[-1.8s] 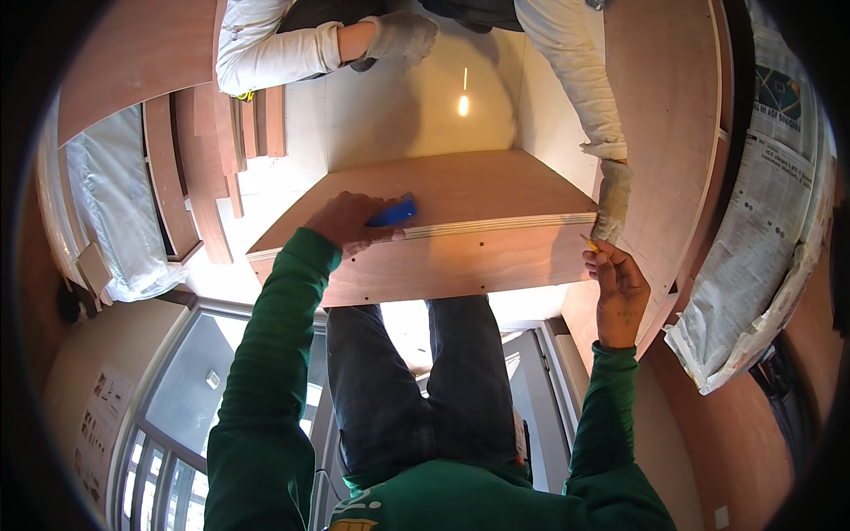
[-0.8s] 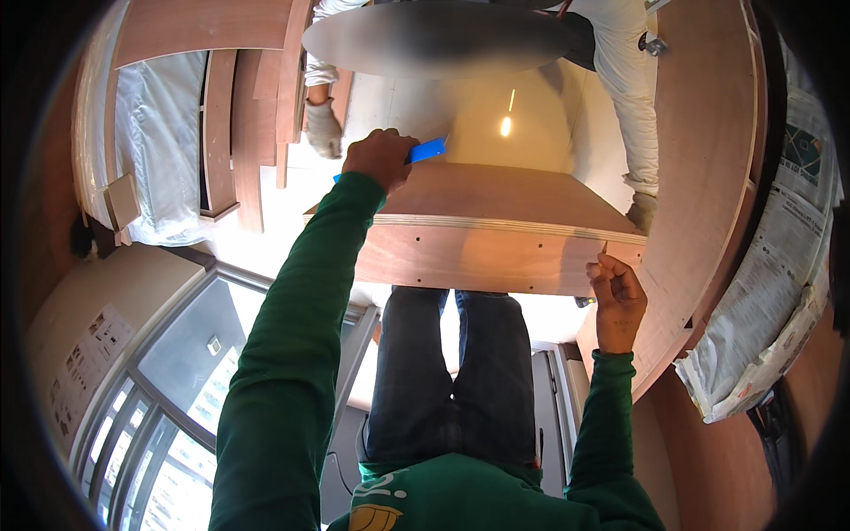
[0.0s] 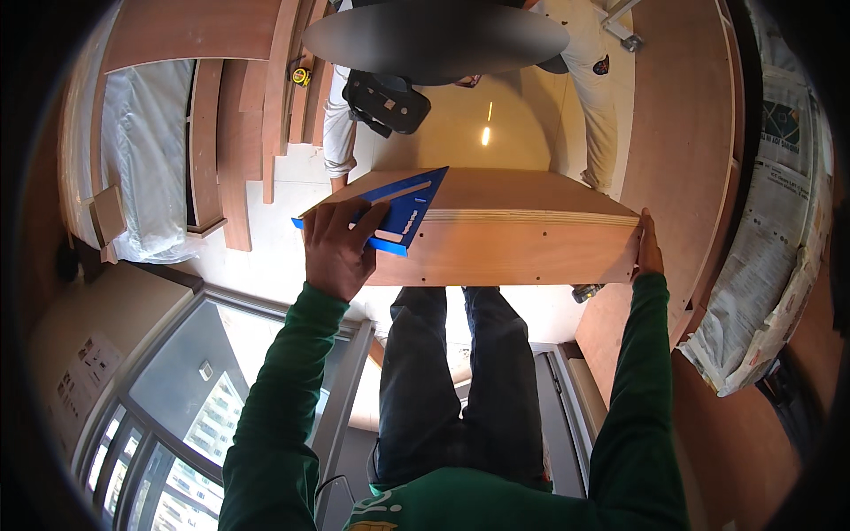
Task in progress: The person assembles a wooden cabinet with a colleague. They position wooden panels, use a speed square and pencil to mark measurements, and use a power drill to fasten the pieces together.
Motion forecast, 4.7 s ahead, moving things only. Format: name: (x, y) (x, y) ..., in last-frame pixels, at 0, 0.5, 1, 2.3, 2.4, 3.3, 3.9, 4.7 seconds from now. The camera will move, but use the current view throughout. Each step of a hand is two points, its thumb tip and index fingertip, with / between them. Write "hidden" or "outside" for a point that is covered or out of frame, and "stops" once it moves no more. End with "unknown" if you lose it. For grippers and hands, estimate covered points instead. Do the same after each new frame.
dark blue speed square: (398, 208) (374, 358) (386, 353) (466, 404) (472, 399) (445, 372) (395, 340) (358, 311)
plywood cabinet assembly: (478, 223) (459, 193) (440, 158) stops
left hand: (364, 242)/(382, 207) (367, 367)/(365, 358) (380, 375)/(377, 357) (446, 414)/(474, 393) (449, 420)/(477, 394) (434, 401)/(434, 371) (388, 361)/(385, 341) (352, 331)/(343, 321)
right hand: (649, 210)/(632, 222) (636, 170)/(620, 178) (652, 191)/(628, 216) (549, 350)/(532, 352) (550, 357)/(533, 359) (520, 365)/(512, 364) (483, 353)/(477, 360) (474, 349)/(486, 353)

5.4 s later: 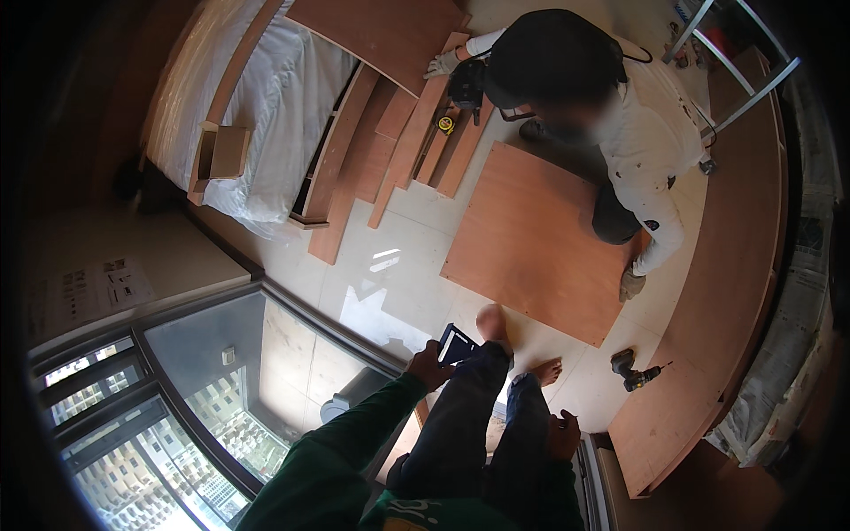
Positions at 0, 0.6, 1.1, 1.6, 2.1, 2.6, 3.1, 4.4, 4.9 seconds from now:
dark blue speed square: (457, 346) (513, 389) (541, 429) (547, 413) (395, 319) (309, 285) (289, 175) (260, 84) (260, 84)
left hand: (455, 369)/(436, 351) (496, 400)/(481, 394) (534, 442)/(516, 429) (537, 432)/(522, 425) (402, 341)/(393, 342) (315, 306)/(310, 301) (279, 197)/(288, 193) (226, 188)/(200, 184) (225, 179)/(199, 175)
right hand: (554, 417)/(563, 413) (559, 421)/(548, 427) (576, 442)/(558, 446) (560, 448)/(550, 450) (486, 481)/(503, 466) (494, 466)/(503, 449) (483, 429)/(479, 420) (476, 416)/(491, 411) (478, 328)/(488, 325)

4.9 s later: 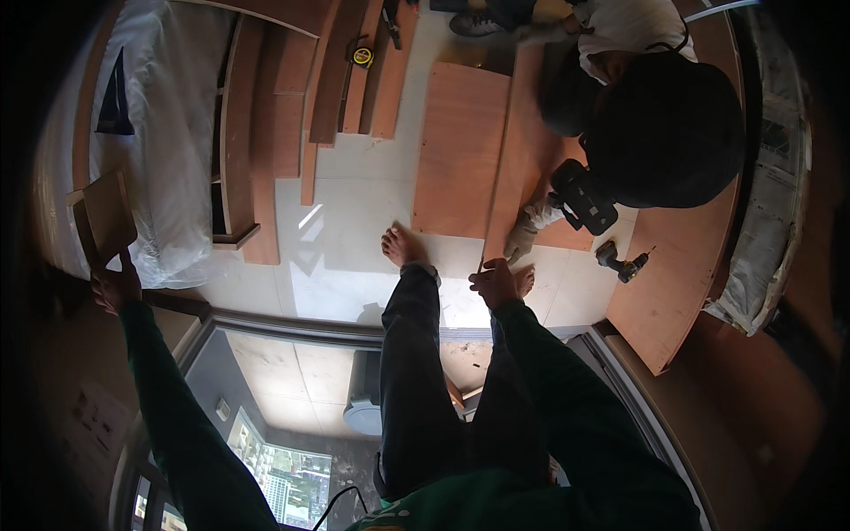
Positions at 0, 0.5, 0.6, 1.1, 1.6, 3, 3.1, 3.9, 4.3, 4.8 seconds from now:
short yellow pencil: (481, 264) (455, 204) (452, 199) stops
left hand: (119, 249)/(91, 264) (261, 302)/(235, 283) (372, 344)/(352, 323) (484, 436)/(481, 421) (558, 447)/(558, 435) (512, 302)/(496, 303) (519, 304)/(503, 303) (566, 366)/(547, 369) (578, 362)/(561, 364) (577, 363)/(559, 366)
right hand: (475, 275)/(482, 267) (447, 215)/(456, 215) (445, 208)/(456, 207) (454, 269)/(467, 263) (576, 367)/(590, 368) (570, 220)/(588, 187) (574, 218)/(592, 188) (607, 347)/(609, 312) stops

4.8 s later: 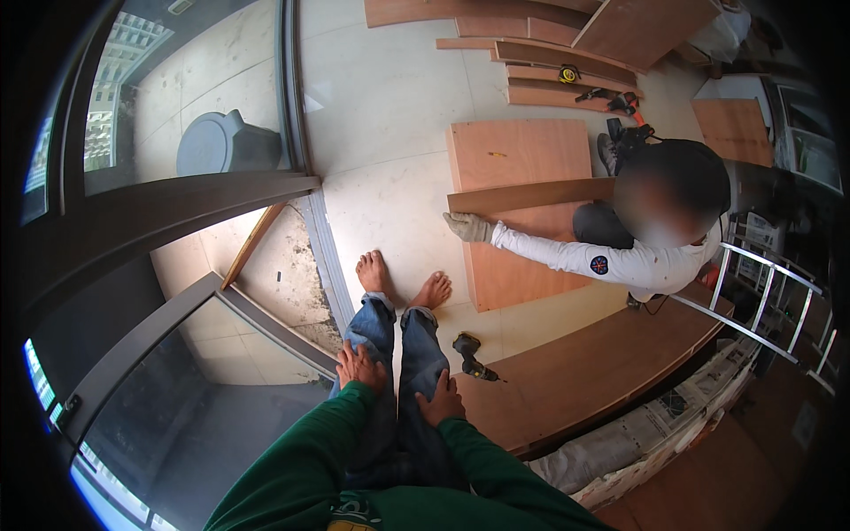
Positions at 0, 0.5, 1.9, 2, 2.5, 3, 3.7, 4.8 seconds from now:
short yellow pencil: (497, 154) (497, 154) (564, 182) (581, 189) (594, 201) (600, 200) (614, 205) (546, 175)
left hand: (377, 367)/(360, 350) (377, 365)/(359, 349) (384, 336)/(366, 319) (386, 337)/(367, 320) (387, 339)/(369, 323) (387, 340)/(369, 325) (388, 341)/(370, 325) (569, 214)/(557, 197)
right hand: (417, 396)/(448, 371) (416, 395)/(448, 371) (566, 181)/(565, 183) (587, 187)/(586, 189) (600, 197)/(599, 199) (606, 199)/(605, 200) (612, 203)/(613, 202) (549, 176)/(550, 175)

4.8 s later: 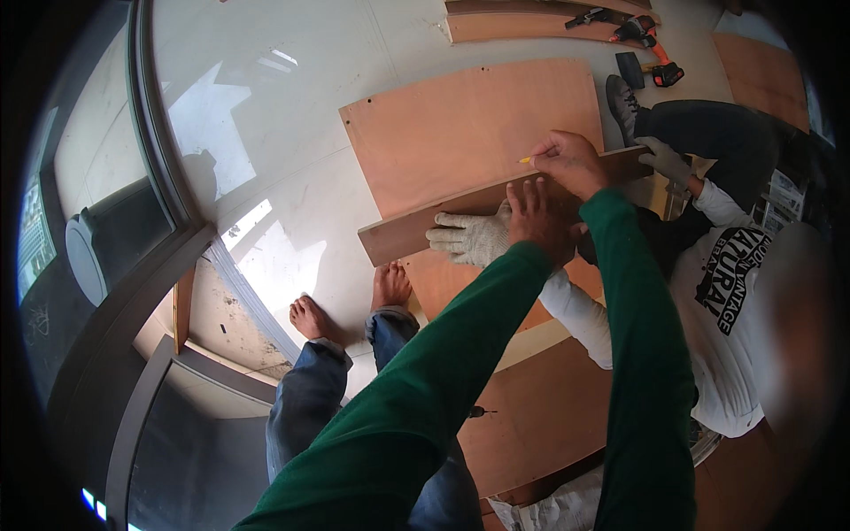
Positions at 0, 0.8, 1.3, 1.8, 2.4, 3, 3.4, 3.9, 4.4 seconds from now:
short yellow pencil: (529, 159) (524, 169) hidden hidden hidden (377, 464) (363, 461) stops
left hand: (572, 226)/(551, 193) (556, 231)/(534, 198) unknown
right hand: (534, 162)/(536, 158) (534, 165)/(539, 160) (622, 134)/(622, 130) (591, 147)/(588, 142) (299, 245)/(307, 243) (387, 470)/(388, 469) (370, 468)/(374, 467) stops

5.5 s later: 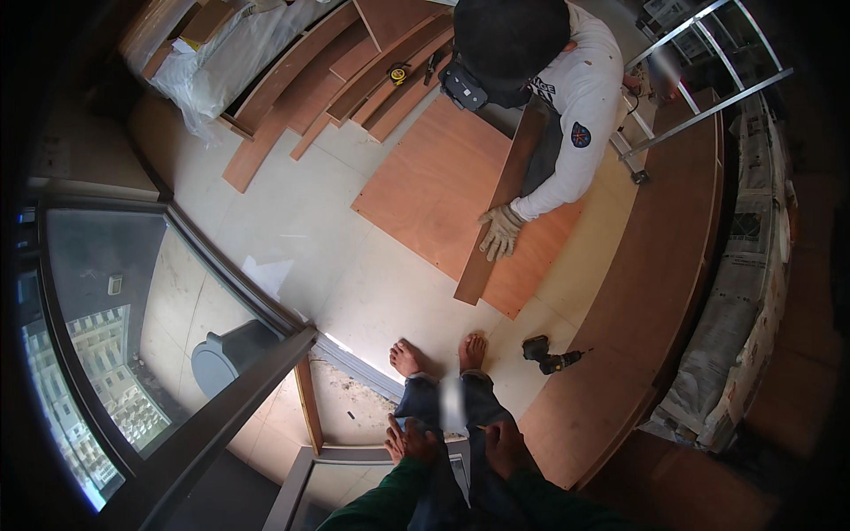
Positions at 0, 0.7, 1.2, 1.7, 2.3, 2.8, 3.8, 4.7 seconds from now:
short yellow pencil: (482, 427) (485, 432) hidden hidden hidden hidden (305, 377) (425, 246)
right hand: (489, 430)/(495, 430) (491, 435)/(493, 431) (494, 436)/(493, 429) (492, 435)/(493, 428) (493, 436)/(495, 428) (492, 436)/(493, 428) (319, 489)/(318, 347) (421, 253)/(420, 250)

